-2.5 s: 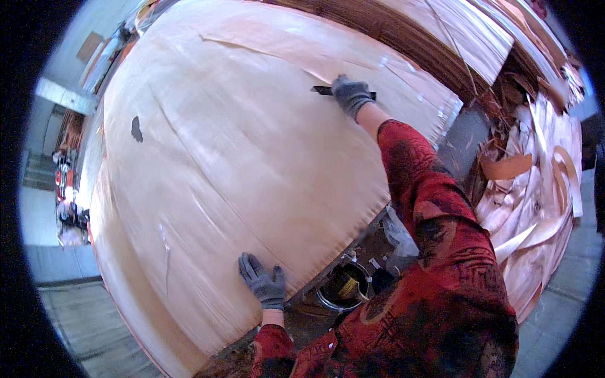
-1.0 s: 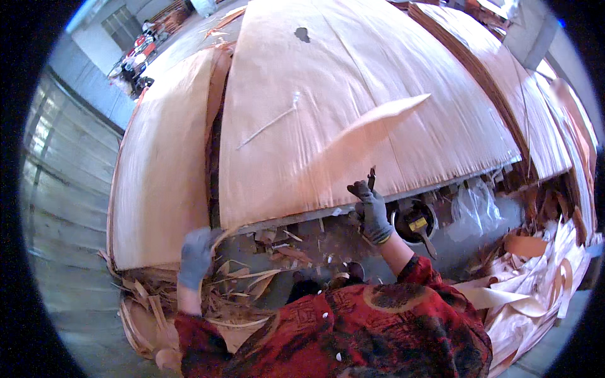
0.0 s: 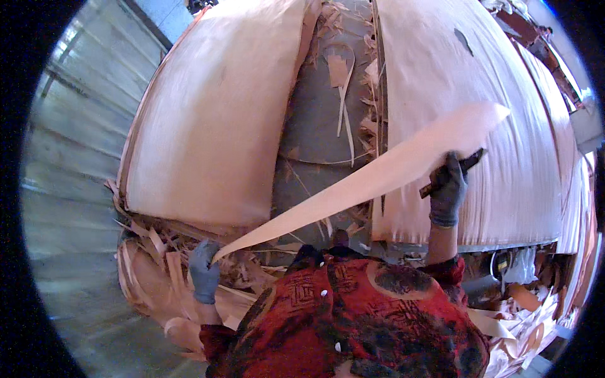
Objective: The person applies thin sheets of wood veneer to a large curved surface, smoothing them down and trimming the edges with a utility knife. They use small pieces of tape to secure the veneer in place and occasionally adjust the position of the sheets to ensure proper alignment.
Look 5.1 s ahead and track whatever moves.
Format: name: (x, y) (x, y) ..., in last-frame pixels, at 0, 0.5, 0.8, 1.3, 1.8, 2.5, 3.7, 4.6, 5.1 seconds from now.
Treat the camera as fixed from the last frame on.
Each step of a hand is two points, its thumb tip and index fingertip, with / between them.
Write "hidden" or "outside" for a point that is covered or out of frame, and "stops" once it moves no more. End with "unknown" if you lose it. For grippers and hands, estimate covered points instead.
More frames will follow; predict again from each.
long pinkish veneer strip: (364, 184) (328, 122) (333, 101) (346, 41) (388, 18) (425, 27) (454, 50) (461, 35) (453, 29)
black utility knife: (452, 173) (415, 116) (422, 90) (414, 49) (424, 39) (472, 80) (474, 73) (480, 72) (460, 57)
left hand: (214, 260)/(214, 246) (202, 169)/(204, 161) (230, 116)/(229, 111) (252, 46)/(255, 44) outside outside outside (437, 19)/(443, 22) (434, 19)/(445, 18)
right hand: (451, 156)/(465, 149) (411, 95)/(441, 95) (421, 71)/(445, 76) (416, 40)/(416, 42) (429, 33)/(426, 36) (465, 73)/(481, 83) (471, 69)/(474, 74) (481, 73)/(483, 71) (468, 55)/(464, 59)

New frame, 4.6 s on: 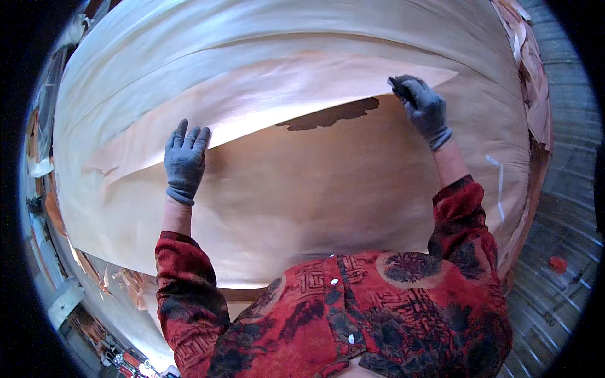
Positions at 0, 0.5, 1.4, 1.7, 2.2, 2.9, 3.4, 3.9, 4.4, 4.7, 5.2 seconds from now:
long pinkish veneer strip: (269, 94) (255, 115) (280, 113) stops
black utility knife: (405, 94) (370, 129) (276, 114) (257, 113) (310, 145) (376, 136) (440, 106) (302, 78) (259, 82) stops
left hand: (200, 146)/(206, 130) (212, 158)/(198, 128) (235, 121)/(215, 99) (237, 116)/(215, 99) (240, 120)/(210, 102) (247, 131)/(197, 110) (246, 131)/(199, 109) (261, 123)/(202, 107) (265, 124)/(203, 107) unknown
right hand: (405, 94)/(401, 86) (366, 110)/(357, 112) (261, 110)/(271, 104) (249, 114)/(259, 106) (306, 146)/(307, 139) (361, 144)/(359, 140) (429, 111)/(428, 110) (305, 84)/(302, 82) (248, 94)/(247, 93) (246, 100)/(246, 98) (249, 95)/(247, 93)

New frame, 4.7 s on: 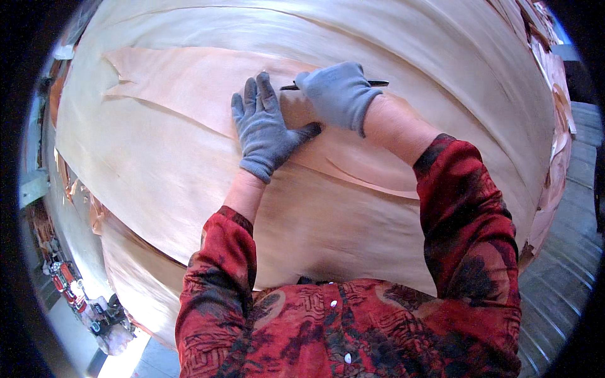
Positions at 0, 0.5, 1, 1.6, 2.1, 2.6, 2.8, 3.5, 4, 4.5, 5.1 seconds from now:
black utility knife: (335, 85) (335, 80) (413, 114) (450, 168) (457, 208) (456, 213) (414, 171) (394, 262) (363, 306) (358, 299) (349, 276)
right hand: (315, 91)/(315, 88) (320, 87)/(317, 84) (406, 119)/(405, 115) (448, 168)/(449, 164) (454, 208)/(459, 204) (455, 199)/(453, 194) (414, 151)/(405, 149) (414, 239)/(384, 225) (365, 316)/(367, 301) (368, 303)/(353, 288) (360, 279)/(353, 254)

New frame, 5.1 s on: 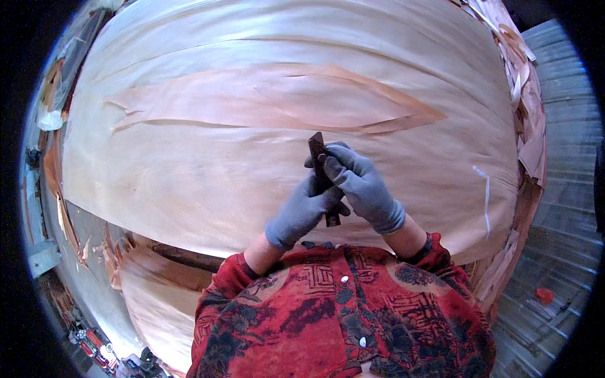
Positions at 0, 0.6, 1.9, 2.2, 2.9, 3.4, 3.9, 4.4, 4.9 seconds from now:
black utility knife: (324, 180) (327, 183) (328, 198) (329, 202) (320, 204) (291, 217) (303, 219) (306, 219) (304, 203)
long snap-off knife blade: hidden hidden hidden hidden (336, 161) (325, 167) (331, 169) (347, 154) (323, 175)
left hand: (339, 184)/(340, 170) (324, 191)/(309, 154) (338, 195)/(325, 162) (332, 181)/(338, 186) (327, 184)/(340, 190) (305, 209)/(313, 206) (317, 210)/(323, 209) (317, 219)/(325, 215) (318, 196)/(321, 181)
right hand: (325, 163)/(316, 154) (337, 165)/(334, 179) (334, 167)/(341, 164) (339, 170)/(343, 166) (344, 151)/(340, 155) (365, 143)/(356, 148) (341, 152)/(336, 156) (358, 135)/(352, 136) (335, 169)/(323, 175)

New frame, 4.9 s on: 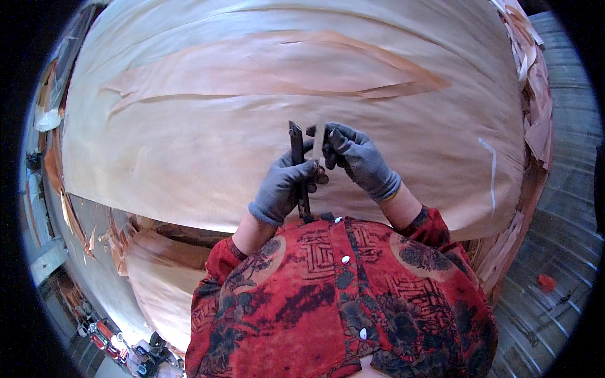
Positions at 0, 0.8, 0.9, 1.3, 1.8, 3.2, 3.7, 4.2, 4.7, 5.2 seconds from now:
black utility knife: (300, 171) (275, 217) (276, 219) (280, 223) (283, 217) (294, 223) (244, 202) (280, 207) (309, 181) (297, 167)
long snap-off knife blade: (319, 140) (313, 186) (313, 189) (317, 194) (318, 195) (318, 213) (326, 171) (310, 161) (320, 165) (326, 148)
small broken blade tip: hidden hidden hidden hidden hidden (305, 207) (240, 149) stops
left hand: (314, 162)/(318, 148) (287, 198)/(298, 215) (288, 202)/(298, 219) (292, 204)/(301, 227) (297, 203)/(297, 220) (294, 232)/(301, 227) (244, 179)/(260, 191) (284, 187)/(299, 203) (313, 165)/(324, 165) (305, 154)/(310, 140)
right hand: (330, 134)/(318, 141) (315, 186)/(312, 189) (315, 190)/(311, 192) (319, 194)/(313, 197) (320, 197)/(321, 200) (320, 212)/(320, 218) (328, 159)/(322, 167) (316, 154)/(312, 161) (324, 147)/(319, 159) (330, 141)/(310, 142)

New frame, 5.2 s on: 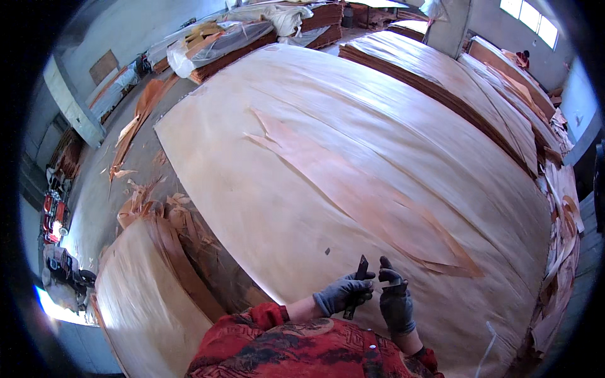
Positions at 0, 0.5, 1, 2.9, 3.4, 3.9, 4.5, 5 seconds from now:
black utility knife: (356, 287) (360, 286) (364, 303) (376, 299) (373, 301) stops
long snap-off knife blade: (389, 284) (395, 284) (409, 286) (404, 282) (398, 279) (393, 280) stops
left hand: (370, 282)/(376, 275) (369, 279)/(374, 279) (375, 294)/(381, 297) (382, 305)/(393, 291) (378, 308)/(393, 290) (375, 307)/(395, 286) stops
right hand: (396, 281)/(381, 275) (417, 282)/(406, 267) (433, 283)/(420, 265) (403, 281)/(391, 269) (405, 280)/(402, 274) (420, 277)/(405, 271) (401, 279)/(398, 276) (400, 279)/(396, 276)

